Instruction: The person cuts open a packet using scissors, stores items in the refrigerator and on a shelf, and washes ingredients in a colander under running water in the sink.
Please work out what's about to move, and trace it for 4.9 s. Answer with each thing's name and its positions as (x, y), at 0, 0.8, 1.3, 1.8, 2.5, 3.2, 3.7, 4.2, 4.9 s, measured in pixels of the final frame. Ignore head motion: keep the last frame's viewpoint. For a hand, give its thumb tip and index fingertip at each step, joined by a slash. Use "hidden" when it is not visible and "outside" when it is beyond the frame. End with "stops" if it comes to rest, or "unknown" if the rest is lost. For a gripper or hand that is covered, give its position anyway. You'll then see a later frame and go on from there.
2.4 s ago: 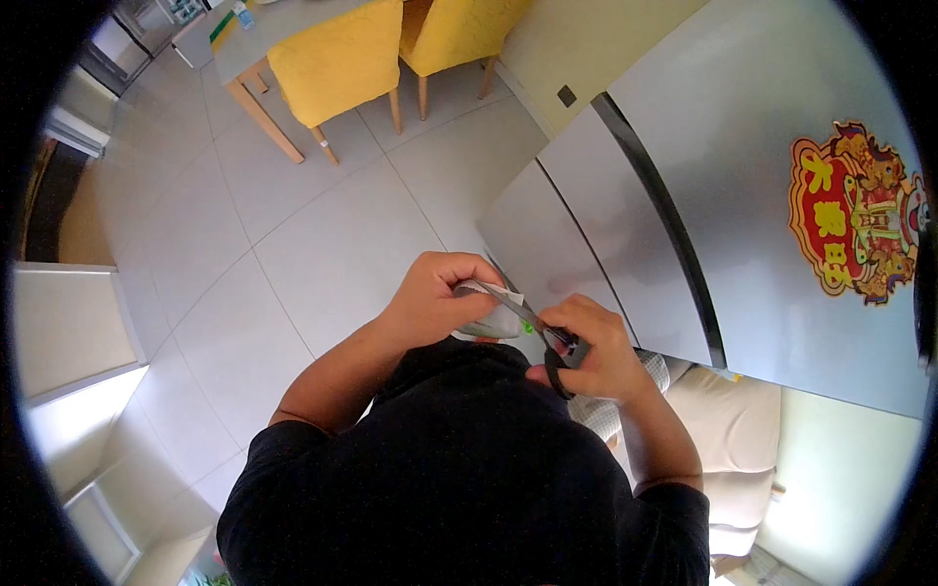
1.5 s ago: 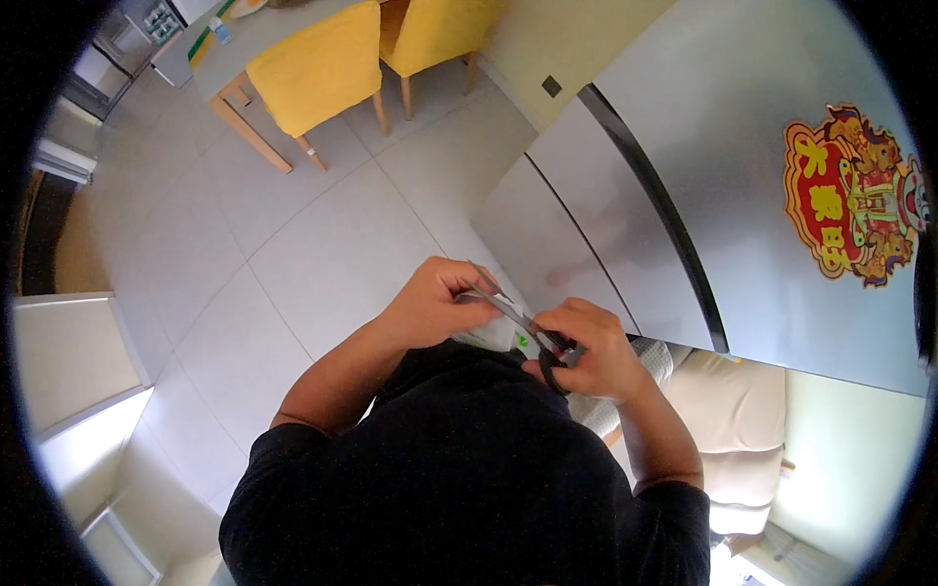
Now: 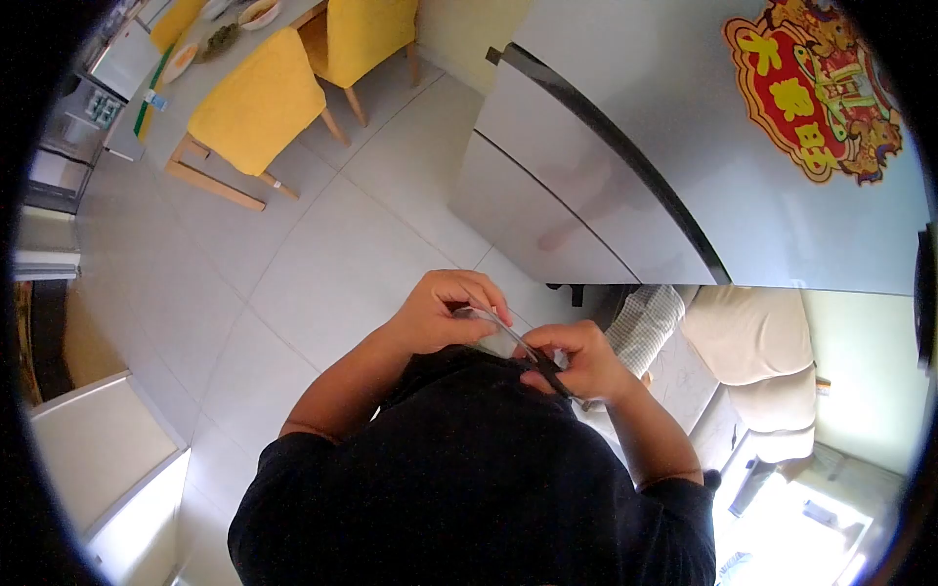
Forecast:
black-handled scissors: (533, 356) (766, 362) (864, 227) hidden hidden hidden hidden hidden hidden
white and green packet: (492, 337) (592, 261) (664, 284) (671, 304) (628, 311) (225, 333) (98, 315) (56, 311) hidden
left hand: (491, 326)/(489, 324) (592, 230)/(593, 232) (662, 252)/(662, 252) (665, 278)/(663, 279) (624, 287)/(615, 280) (215, 325)/(219, 322) (93, 319)/(94, 319) (53, 313)/(55, 314) unknown
right hand: (528, 385)/(526, 353) (768, 367)/(760, 370) (858, 240)/(862, 234) (846, 147)/(846, 141) (839, 170)/(839, 165) (459, 179)/(460, 173) (197, 154)/(201, 147) (144, 97)/(146, 89) unknown

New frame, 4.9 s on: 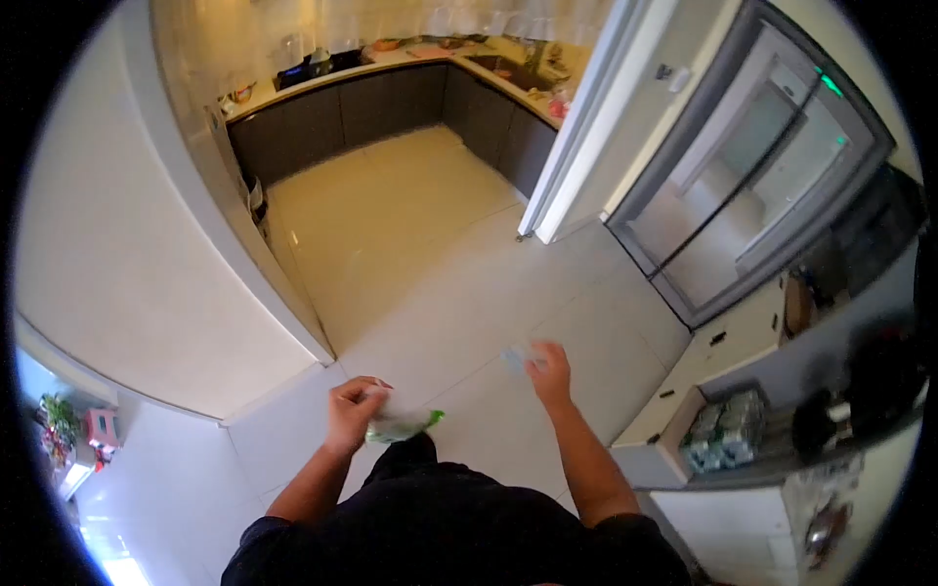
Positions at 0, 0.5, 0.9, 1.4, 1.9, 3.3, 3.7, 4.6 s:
white and green packet: (399, 425) (421, 144) (417, 84) (363, 62) (330, 57) (264, 68) (311, 45) (454, 46)
small blue and white packet: (519, 357) (548, 267) (510, 147) (437, 91) (373, 82) (234, 100) (234, 100) hidden
left hand: (383, 393)/(386, 395) (410, 137)/(410, 140) (407, 82)/(408, 83) (361, 62)/(362, 63) (324, 58)/(325, 59) (261, 66)/(261, 66) (310, 42)/(311, 41) (439, 33)/(441, 33)
right hand: (533, 365)/(537, 348) (547, 255)/(554, 252) (510, 141)/(514, 139) (438, 85)/(440, 82) (372, 75)/(368, 73) (273, 67)/(266, 69) (309, 49)/(308, 50) (458, 45)/(457, 47)

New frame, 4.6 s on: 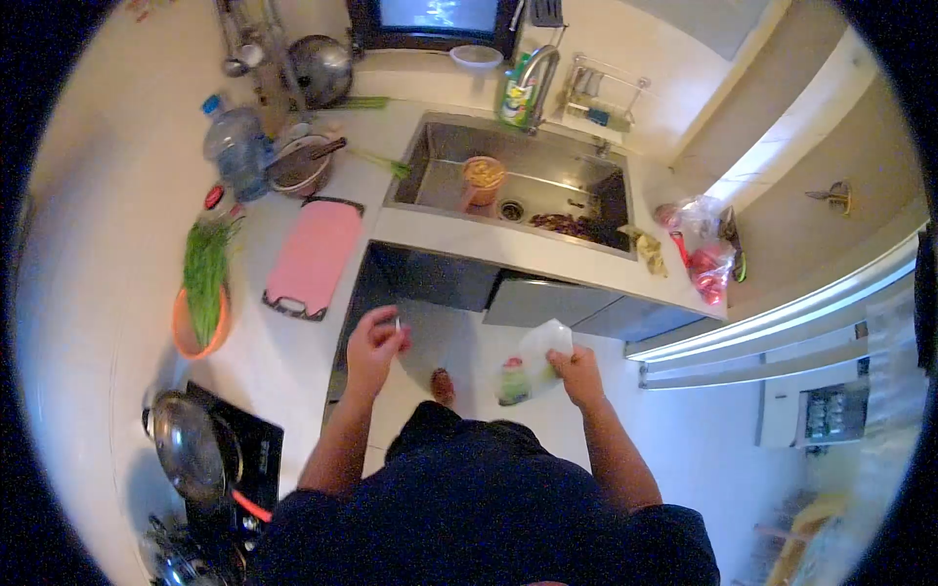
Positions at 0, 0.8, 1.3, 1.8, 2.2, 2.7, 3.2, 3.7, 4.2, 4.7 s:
white and green packet: (532, 363) (546, 188) (496, 173) (484, 178) (491, 187) (489, 170) (493, 176) (491, 165) stops
left hand: (403, 334)/(400, 318) (541, 168)/(539, 176) (482, 154)/(488, 163) (479, 162)/(478, 168) (478, 164)/(479, 173) (480, 165)/(482, 175) (483, 178)/(484, 186) (487, 161)/(489, 169) (487, 165)/(489, 173) (485, 158)/(485, 165)
right hand: (551, 358)/(545, 356) (555, 181)/(555, 189) (503, 157)/(501, 167) (492, 168)/(489, 177) (501, 184)/(496, 193) (489, 147)/(487, 158) (489, 147)/(489, 157) (488, 140)/(489, 152) (493, 146)/(492, 159) (492, 149)/(490, 158)

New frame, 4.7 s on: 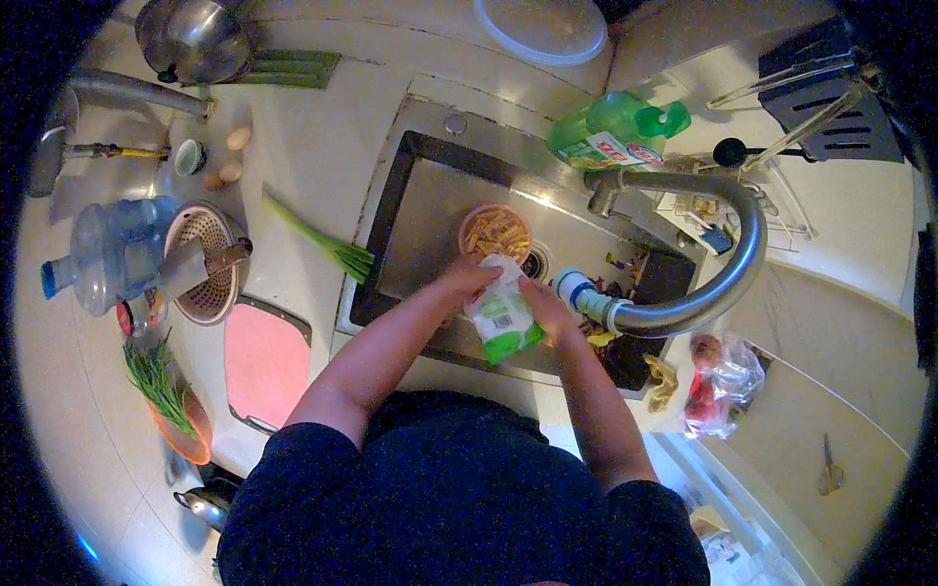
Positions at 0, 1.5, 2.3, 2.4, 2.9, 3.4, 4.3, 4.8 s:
white and green packet: (503, 311) (491, 304) (490, 301) (489, 299) (488, 299) (487, 302) (486, 308) (485, 331)
left hand: (502, 272)/(499, 270) (485, 263)/(490, 267) (482, 257)/(481, 261) (480, 256)/(478, 261) (483, 256)/(481, 263) (485, 259)/(483, 264) (485, 263)/(482, 267) (476, 319)/(472, 311)
right hand: (518, 282)/(509, 285) (513, 278)/(505, 283) (509, 272)/(499, 275) (508, 273)/(499, 276) (507, 275)/(497, 277) (508, 278)/(500, 281) (507, 285)/(499, 286) (493, 328)/(490, 314)

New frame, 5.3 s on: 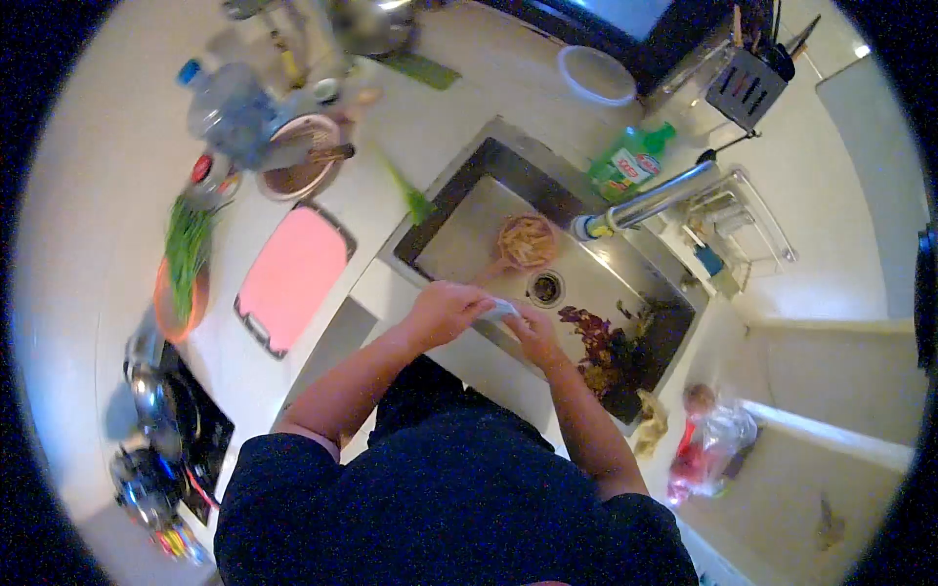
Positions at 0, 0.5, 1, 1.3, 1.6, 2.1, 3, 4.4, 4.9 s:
white and green packet: (498, 311) (380, 432) (290, 569) outside outside outside outside outside outside
left hand: (487, 307)/(487, 302) (351, 466)/(351, 457) outside outside outside outside outside outside outside
right hand: (506, 319)/(500, 306) (384, 437)/(385, 431) (287, 568)/(290, 566) outside outside outside outside outside outside/(270, 585)

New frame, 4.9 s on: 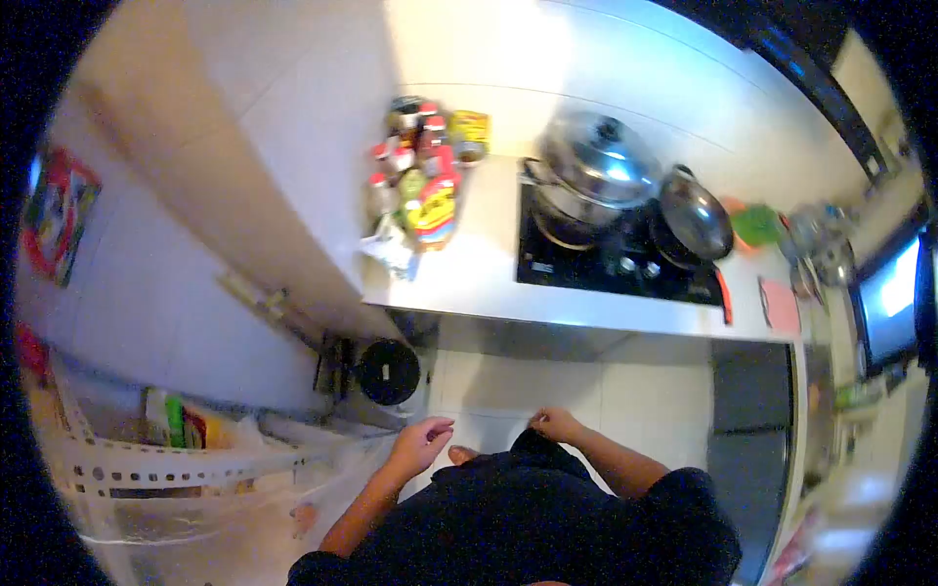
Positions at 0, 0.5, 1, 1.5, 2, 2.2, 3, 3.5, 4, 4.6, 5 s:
left hand: (451, 438)/(451, 426) (672, 449)/(669, 439) (756, 420)/(754, 417) (798, 372)/(795, 372) (819, 378)/(816, 377) (821, 378)/(818, 377) (817, 370)/(815, 370) stops
right hand: (533, 425)/(535, 419) (671, 487)/(671, 486) (706, 477)/(705, 476) (765, 453)/(763, 454) (816, 425)/(816, 423) (820, 409)/(821, 402) (821, 387)/(820, 386) (813, 388)/(815, 385) (820, 395)/(821, 398) (819, 398)/(815, 399) (806, 393)/(806, 393)

